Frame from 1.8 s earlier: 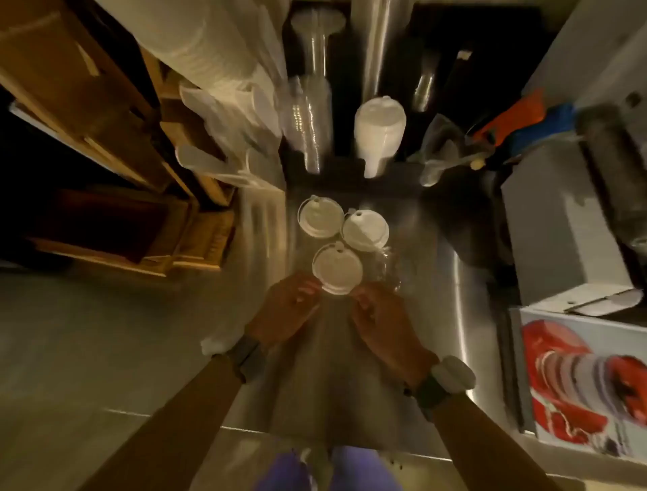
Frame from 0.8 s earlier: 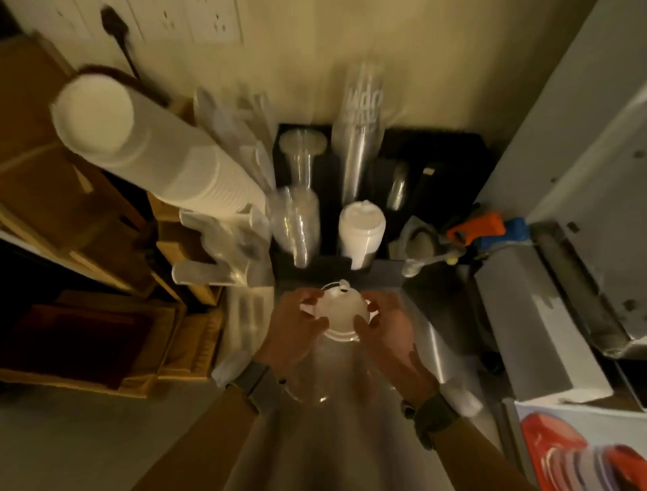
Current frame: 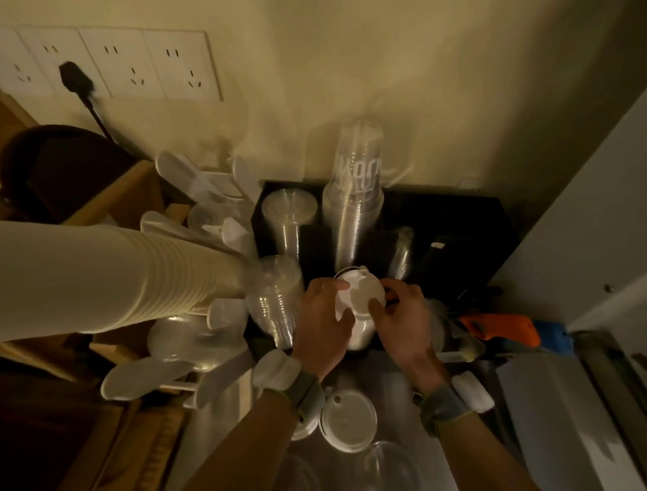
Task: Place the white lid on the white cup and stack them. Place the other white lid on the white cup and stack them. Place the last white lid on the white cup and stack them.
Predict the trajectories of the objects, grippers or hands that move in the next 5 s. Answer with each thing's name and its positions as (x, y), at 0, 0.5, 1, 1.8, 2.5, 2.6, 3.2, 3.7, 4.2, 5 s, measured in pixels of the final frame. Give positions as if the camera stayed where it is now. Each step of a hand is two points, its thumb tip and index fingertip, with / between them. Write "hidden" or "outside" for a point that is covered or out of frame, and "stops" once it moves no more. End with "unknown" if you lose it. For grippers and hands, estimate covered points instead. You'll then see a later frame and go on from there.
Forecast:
white cup lid: (348, 420) (348, 420) (348, 420) (348, 420) (351, 385) (351, 355) (360, 288) (359, 292) stops
white cup lid: (305, 422) (305, 422) (305, 422) (305, 422) (305, 422) (305, 422) (305, 422) (305, 422) (305, 422) (292, 406)
left hand: (346, 310)/(347, 286) (356, 310)/(352, 287) (352, 313)/(348, 290) (326, 455)/(329, 439) (359, 424)/(331, 366) (364, 396)/(332, 335) (357, 312)/(344, 280) (354, 318)/(344, 284) (310, 379)/(314, 353) (288, 438)/(272, 397)
right hand: (374, 301)/(380, 280) (376, 298)/(378, 285) (370, 301)/(376, 286) (376, 409)/(373, 398) (374, 380)/(372, 360) (374, 355)/(373, 333) (378, 291)/(382, 278) (374, 299)/(379, 285) (355, 321)/(355, 319) (310, 411)/(308, 388)

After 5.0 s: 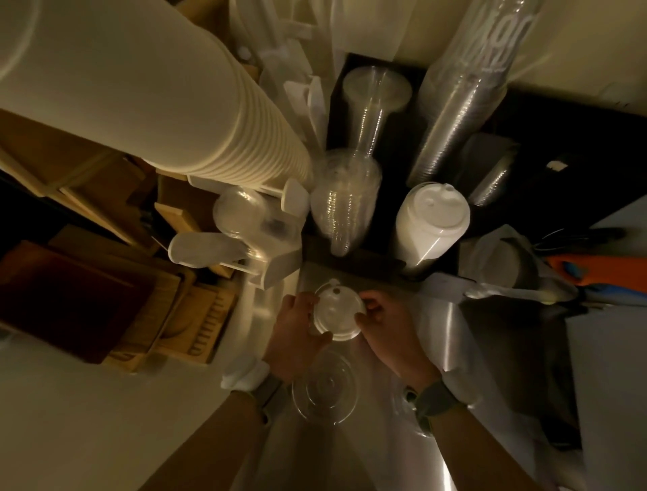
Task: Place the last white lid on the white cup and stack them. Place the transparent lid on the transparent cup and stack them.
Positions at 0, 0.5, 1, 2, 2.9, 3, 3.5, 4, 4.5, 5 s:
white cup lid: (338, 311) (400, 277) (465, 195) (448, 199) (442, 207) (444, 205) (434, 211) stops
flat transparent lid: (325, 388) (325, 388) (325, 388) (325, 388) (325, 388) (325, 388) (323, 389) (331, 375) (380, 201) (369, 96)
left hand: (331, 337)/(319, 299) (381, 298)/(370, 250) (439, 219)/(443, 173) (445, 229)/(437, 198) (437, 232)/(434, 201) (434, 234)/(431, 192) (294, 388)/(298, 364) (305, 403)/(298, 376) (373, 254)/(356, 199) (371, 139)/(349, 108)
right hand: (355, 319)/(356, 299) (420, 277)/(420, 261) (478, 205)/(477, 196) (470, 194)/(465, 191) (466, 201)/(465, 198) (471, 199)/(475, 191) (356, 370)/(351, 368) (357, 384)/(356, 367) (411, 205)/(418, 177) (371, 123)/(372, 95)

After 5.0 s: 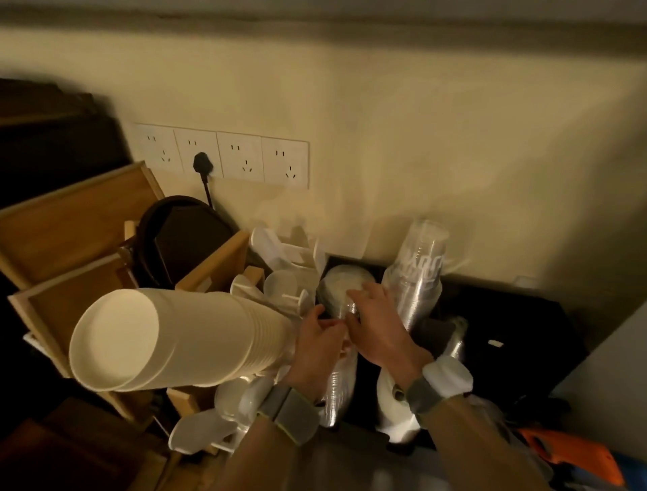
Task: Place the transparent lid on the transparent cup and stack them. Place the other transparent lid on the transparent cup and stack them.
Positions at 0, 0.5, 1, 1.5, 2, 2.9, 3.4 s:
domed transparent lid: outside outside outside outside outside (471, 298) (468, 319)
left hand: (346, 330)/(330, 302) (339, 317)/(333, 297) (356, 364)/(367, 355) outside outside (470, 320)/(485, 298) (464, 330)/(456, 320)
right hand: (347, 312)/(347, 290) (340, 307)/(346, 293) (381, 332)/(373, 322) outside outside (477, 313)/(481, 284) (464, 330)/(472, 300)

